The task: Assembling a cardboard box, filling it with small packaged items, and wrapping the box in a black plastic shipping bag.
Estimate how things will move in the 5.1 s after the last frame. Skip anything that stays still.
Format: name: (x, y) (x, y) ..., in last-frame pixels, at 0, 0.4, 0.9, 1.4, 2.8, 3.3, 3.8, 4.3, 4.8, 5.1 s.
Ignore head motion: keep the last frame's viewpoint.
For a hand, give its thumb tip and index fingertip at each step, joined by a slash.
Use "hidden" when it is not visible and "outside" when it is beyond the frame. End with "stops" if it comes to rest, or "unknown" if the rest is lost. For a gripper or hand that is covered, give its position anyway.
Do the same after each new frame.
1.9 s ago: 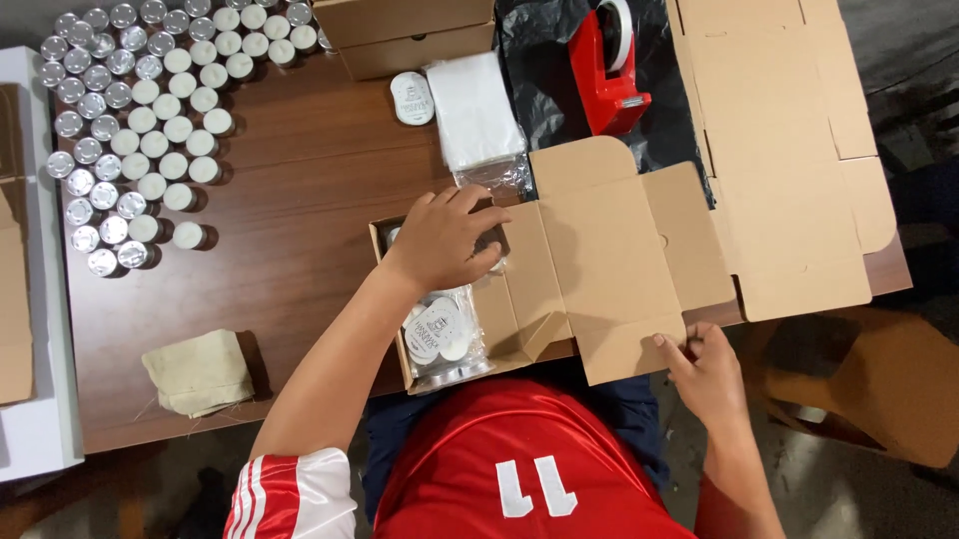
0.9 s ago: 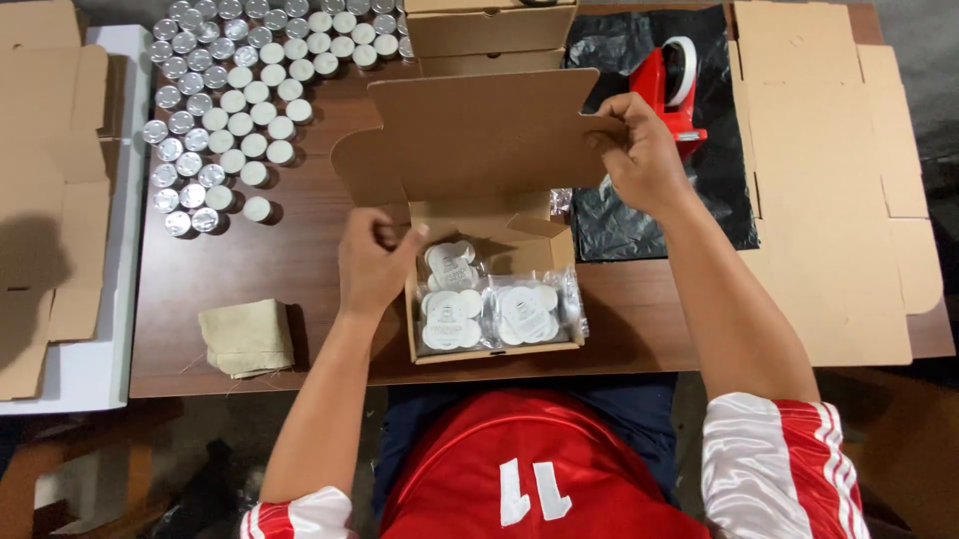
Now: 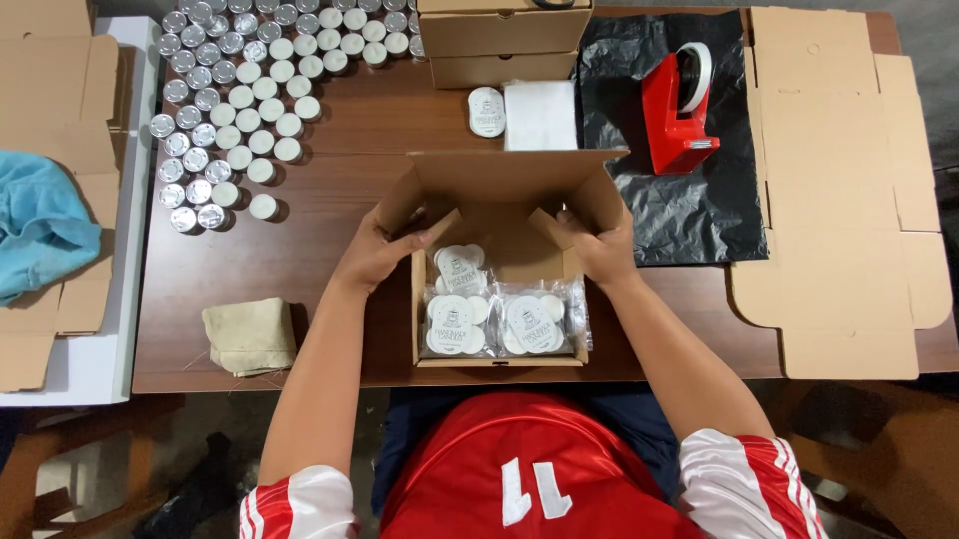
brown cardboard mailer box: (502, 266) (502, 278) (505, 309) (509, 317) (496, 286) (493, 292) (496, 288) (496, 283) (494, 289) (493, 262)
left hand: (436, 237)/(423, 193) (434, 231)/(429, 200) (437, 277)/(430, 222) (434, 364)/(428, 257) (430, 243)/(423, 212) (427, 257)/(423, 222) (419, 266)/(426, 226) (425, 257)/(424, 212) (424, 299)/(424, 222) (417, 262)/(413, 192)
right hand: (562, 217)/(576, 187) (558, 239)/(572, 204) (576, 262)/(580, 224) (593, 315)/(577, 264) (566, 288)/(574, 217) (576, 305)/(587, 228) (570, 319)/(577, 238) (564, 279)/(574, 250) (551, 284)/(560, 243) (545, 255)/(556, 199)

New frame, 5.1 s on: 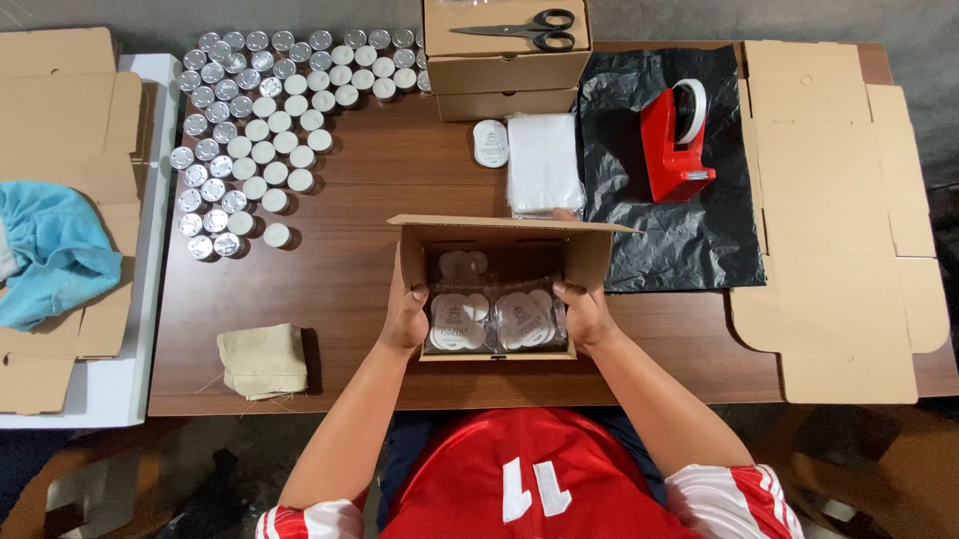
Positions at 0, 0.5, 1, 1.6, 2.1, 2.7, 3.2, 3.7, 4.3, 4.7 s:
brown cardboard mailer box: (499, 289) (501, 294) (503, 294) (509, 294) (500, 331) (500, 306) (479, 285) (479, 280) stops
left hand: (426, 291)/(423, 223) (432, 291)/(430, 222) (442, 306)/(435, 236) (418, 344)/(440, 249) (426, 395)/(441, 286) (458, 370)/(439, 297) (446, 351)/(430, 303) (474, 342)/(486, 288) (520, 328)/(534, 290) (521, 331)/(533, 291)
right hand: (549, 281)/(559, 227) (555, 290)/(555, 242) (558, 295)/(564, 245) (557, 277)/(571, 254) (582, 374)/(566, 285) (554, 359)/(563, 296) (535, 344)/(544, 297) (537, 331)/(536, 308) (708, 207)/(757, 180) (653, 185)/(706, 164)

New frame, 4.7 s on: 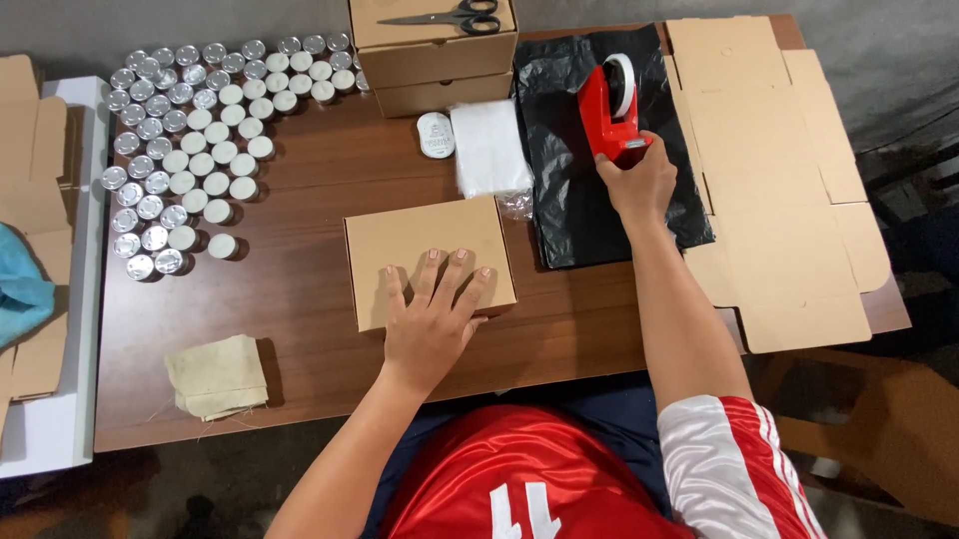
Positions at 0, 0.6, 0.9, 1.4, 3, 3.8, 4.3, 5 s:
brown cardboard mailer box: (430, 262) (431, 261) (432, 264) (432, 264) (424, 303) stops
red tape dispenser: (611, 111) (803, 104) (798, 145) (791, 150) stops
black plastic shipping bag: (602, 162) (602, 162) (602, 162) (604, 149) (726, 329) (556, 225) (555, 263) (389, 218)
left hand: (482, 315)/(488, 270) (476, 319)/(486, 269) (476, 317)/(486, 269) (486, 314)/(489, 268) (543, 288)/(548, 298) (432, 246)/(441, 257) (484, 268)/(470, 243) (227, 278)/(204, 299)
right hand: (596, 162)/(643, 136) (775, 150)/(818, 136) (774, 178)/(822, 170) (678, 211)/(701, 195) unknown

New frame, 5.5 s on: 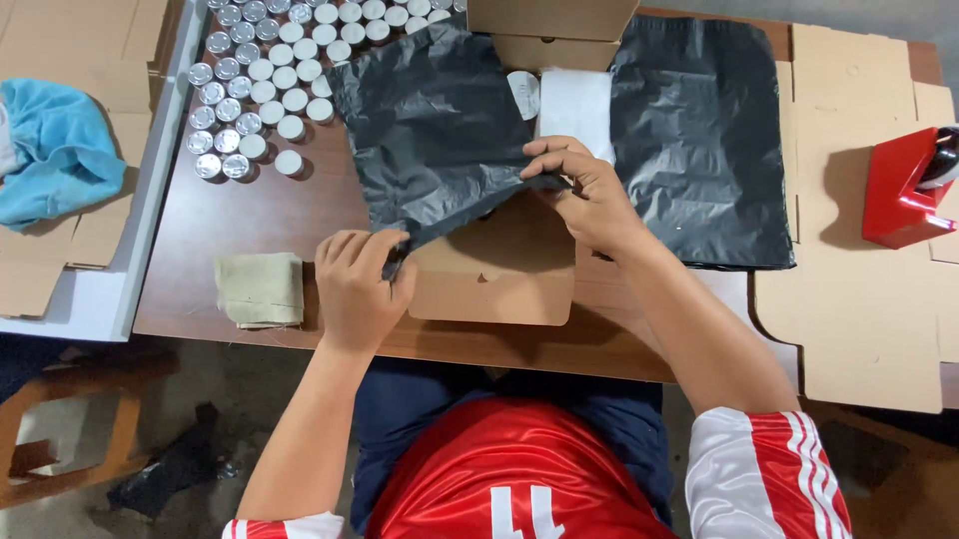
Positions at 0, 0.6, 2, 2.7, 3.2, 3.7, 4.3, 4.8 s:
brown cardboard mailer box: (491, 258) (492, 255) (481, 269) (528, 307) (578, 311) (567, 285) (577, 286) (556, 289)
black plastic shipping bag: (435, 135) (437, 122) (438, 143) (437, 132) (445, 128) (461, 135) (450, 158) (439, 166)
left hand: (401, 248)/(404, 240) (399, 212)/(393, 214) (381, 237)/(383, 239) (406, 224)/(409, 217) (434, 217)/(443, 209) (468, 253)/(477, 239) (502, 288)/(510, 272) (468, 297)/(482, 278)
right hand: (536, 184)/(527, 174) (539, 320)/(542, 176) (524, 337)/(540, 223) (573, 397)/(592, 302) (638, 392)/(649, 290) (578, 358)/(639, 289) (544, 358)/(616, 313) (544, 382)/(599, 289)

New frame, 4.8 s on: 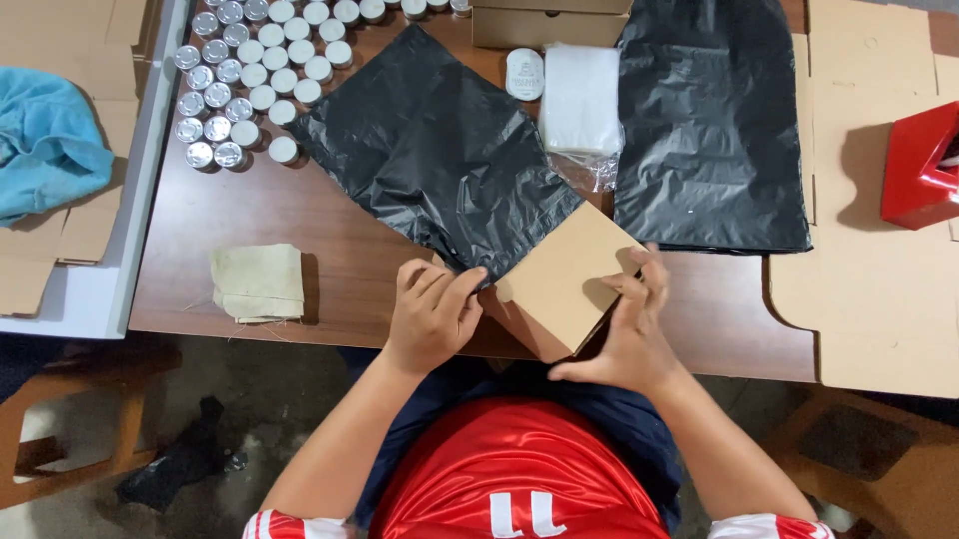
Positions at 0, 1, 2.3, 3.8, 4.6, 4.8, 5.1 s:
brown cardboard mailer box: (562, 280) (547, 290) (547, 290) (506, 343) (514, 369) (507, 364) (509, 360)
black plastic shipping bag: (437, 153) (428, 153) (431, 157) (470, 186) (511, 209) stops
left hand: (469, 289)/(485, 269) (415, 255)/(426, 248) (462, 288)/(460, 289) (409, 271)/(405, 244) (440, 270)/(435, 229) (428, 255)/(427, 212) (432, 239)/(449, 219)
right hand: (549, 376)/(606, 278) (562, 218)/(557, 183) (573, 211)/(570, 202) (549, 312)/(561, 268) (593, 234)/(568, 233) (591, 235)/(568, 230) (592, 243)/(569, 236)

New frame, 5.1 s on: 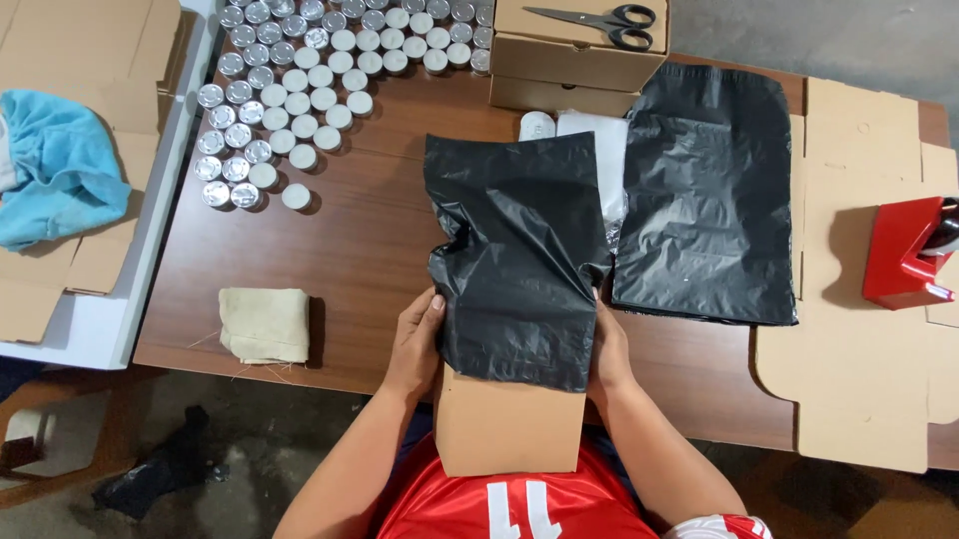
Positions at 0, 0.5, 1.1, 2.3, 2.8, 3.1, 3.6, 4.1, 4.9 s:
brown cardboard mailer box: (509, 416) (511, 417) (520, 423) (512, 408) (524, 416) (519, 422) (510, 432) (516, 432) (514, 441)
black plastic shipping bag: (515, 259) (518, 255) (517, 256) (495, 240) (494, 248) (500, 256) (499, 259) (513, 263) (523, 268)
left hand: (443, 294)/(459, 274) (435, 289)/(443, 301) (448, 311)/(449, 325) (442, 315)/(438, 327) (440, 331)/(440, 331) (436, 337)/(425, 306) (449, 358)/(438, 302) (456, 386)/(423, 310) (445, 379)/(450, 364)
right hand: (593, 302)/(572, 291) (593, 315)/(582, 302) (599, 321)/(585, 304) (516, 373)/(522, 334) (578, 302)/(577, 275) (584, 326)/(582, 294) (560, 372)/(566, 331) (566, 324)/(557, 297) (575, 341)/(550, 320)

